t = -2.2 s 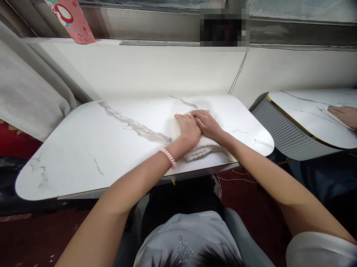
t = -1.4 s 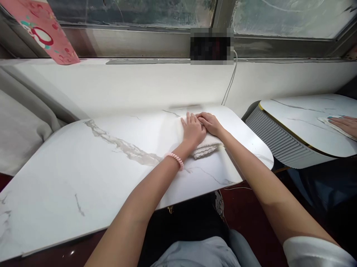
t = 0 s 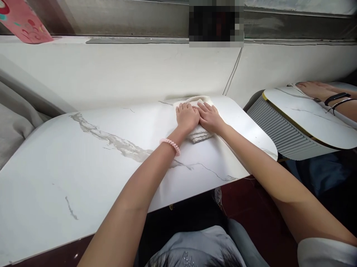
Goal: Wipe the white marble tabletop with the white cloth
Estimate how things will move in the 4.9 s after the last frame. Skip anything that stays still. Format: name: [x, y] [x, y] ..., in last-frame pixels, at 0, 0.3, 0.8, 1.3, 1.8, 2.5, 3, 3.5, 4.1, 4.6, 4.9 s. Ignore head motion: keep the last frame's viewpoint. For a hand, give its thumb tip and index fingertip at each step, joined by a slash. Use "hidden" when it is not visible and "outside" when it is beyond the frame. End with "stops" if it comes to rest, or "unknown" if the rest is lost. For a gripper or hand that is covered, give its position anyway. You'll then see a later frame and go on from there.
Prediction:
folded white cloth: [194, 119] [194, 115] [192, 110] [197, 112] [233, 138] [226, 116] [219, 104] [229, 114] [252, 142] [242, 139] [221, 122]
left hand: [192, 109]/[190, 106] [191, 106]/[190, 103] [187, 97]/[189, 97] [195, 104]/[193, 100] [232, 127]/[225, 119] [223, 108]/[217, 104] [220, 96]/[214, 94] [230, 106]/[223, 102] [254, 131]/[246, 124] [242, 129]/[238, 122] [219, 113]/[217, 108]
right hand: [195, 115]/[192, 107] [194, 111]/[191, 104] [191, 102]/[189, 96] [196, 109]/[193, 102] [231, 133]/[225, 121] [224, 113]/[218, 106] [220, 100]/[215, 94] [230, 112]/[225, 104] [252, 138]/[246, 126] [243, 135]/[238, 125] [221, 119]/[218, 110]

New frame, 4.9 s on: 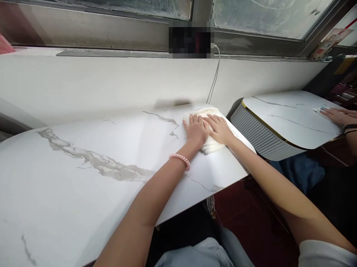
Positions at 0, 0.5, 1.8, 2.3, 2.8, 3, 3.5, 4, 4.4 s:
folded white cloth: [206, 131] [189, 115] [203, 151] [199, 157] [180, 144] [171, 133] [165, 120] [165, 127] [167, 143]
left hand: [203, 122]/[201, 117] [185, 105]/[186, 104] [201, 143]/[197, 134] [197, 150]/[194, 138] [173, 135]/[174, 127] [165, 125]/[167, 119] [155, 111]/[158, 107] [155, 119]/[159, 114] [157, 136]/[161, 128]
right hand: [205, 127]/[202, 119] [189, 110]/[186, 104] [204, 149]/[201, 136] [199, 156]/[198, 142] [176, 142]/[176, 131] [169, 131]/[169, 122] [160, 115]/[160, 109] [159, 124]/[161, 115] [161, 142]/[163, 130]

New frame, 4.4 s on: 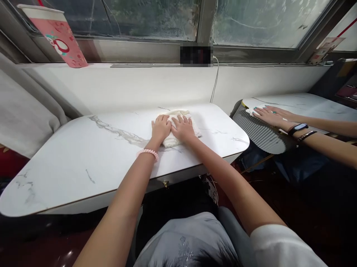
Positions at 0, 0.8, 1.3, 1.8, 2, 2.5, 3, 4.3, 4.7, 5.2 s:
folded white cloth: [175, 128] [172, 145] [160, 137] [150, 121] [150, 118] [148, 116] [148, 125] [133, 136] [120, 122] [120, 120]
left hand: [168, 121]/[171, 117] [161, 137]/[166, 131] [149, 130]/[154, 125] unknown
right hand: [171, 125]/[172, 118] [165, 143]/[167, 134] [154, 135]/[155, 129] [144, 119]/[146, 115] [142, 115]/[144, 111] [142, 112]/[144, 108] [141, 122]/[144, 116] [125, 132]/[126, 124] [113, 116]/[115, 111] [113, 115]/[115, 111]

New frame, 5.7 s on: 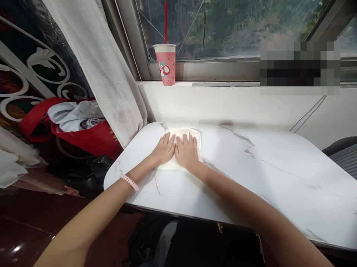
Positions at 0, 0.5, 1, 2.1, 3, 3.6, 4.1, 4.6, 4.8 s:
folded white cloth: [178, 149] [168, 191] [166, 184] [177, 131] [139, 171] [158, 133] [155, 140] [140, 175] [143, 173]
left hand: [175, 144]/[175, 135] [161, 184]/[163, 166] [158, 174]/[165, 158] [172, 124]/[176, 121] [129, 164]/[137, 152] [152, 127]/[156, 122] [150, 132]/[153, 126] [130, 167]/[134, 155] [134, 164]/[139, 152]
right hand: [176, 146]/[178, 137] [163, 189]/[163, 169] [158, 179]/[162, 159] [174, 124]/[175, 120] [130, 165]/[133, 151] [153, 127]/[155, 122] [149, 135]/[152, 128] [132, 172]/[136, 156] [136, 168]/[140, 153]

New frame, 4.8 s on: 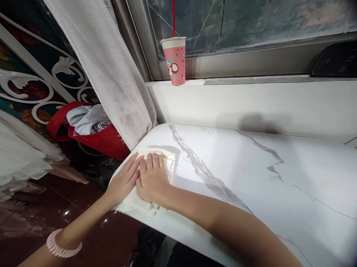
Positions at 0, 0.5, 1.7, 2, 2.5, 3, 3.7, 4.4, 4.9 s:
folded white cloth: [144, 180] [179, 142] [190, 198] [194, 207] [214, 160] [220, 144] [258, 240] [259, 159] [263, 148]
left hand: [137, 170]/[143, 157] [176, 135]/[181, 132] [182, 187]/[184, 168] [187, 193]/[188, 172] [211, 147]/[209, 144] [217, 133]/[217, 129] [257, 221]/[249, 188] [260, 147]/[256, 136] [265, 138]/[261, 129]
right hand: [137, 176]/[143, 159] [177, 136]/[177, 129] [186, 193]/[184, 173] [190, 203]/[188, 180] [215, 154]/[209, 143] [220, 140]/[217, 130] [254, 235]/[242, 196] [261, 150]/[250, 139] [267, 140]/[256, 131]

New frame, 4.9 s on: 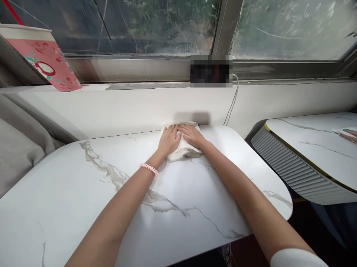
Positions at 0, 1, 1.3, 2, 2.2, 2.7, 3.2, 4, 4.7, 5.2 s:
folded white cloth: [182, 141] [214, 194] [209, 157] [210, 137] [217, 145] [257, 185] [243, 162] [219, 135] [234, 171] [217, 197]
left hand: [179, 133]/[178, 126] [213, 183]/[207, 164] [208, 150]/[205, 140] [209, 130]/[206, 124] [218, 139]/[214, 130] [260, 178]/[248, 159] [243, 154]/[236, 142] [218, 127]/[216, 122] [233, 162]/[225, 148] [216, 187]/[208, 167]
right hand: [182, 134]/[175, 128] [215, 184]/[203, 171] [208, 149]/[200, 144] [209, 130]/[204, 127] [219, 140]/[212, 134] [260, 179]/[248, 166] [243, 153]/[235, 148] [219, 127]/[213, 125] [234, 163]/[224, 154] [218, 189]/[206, 176]

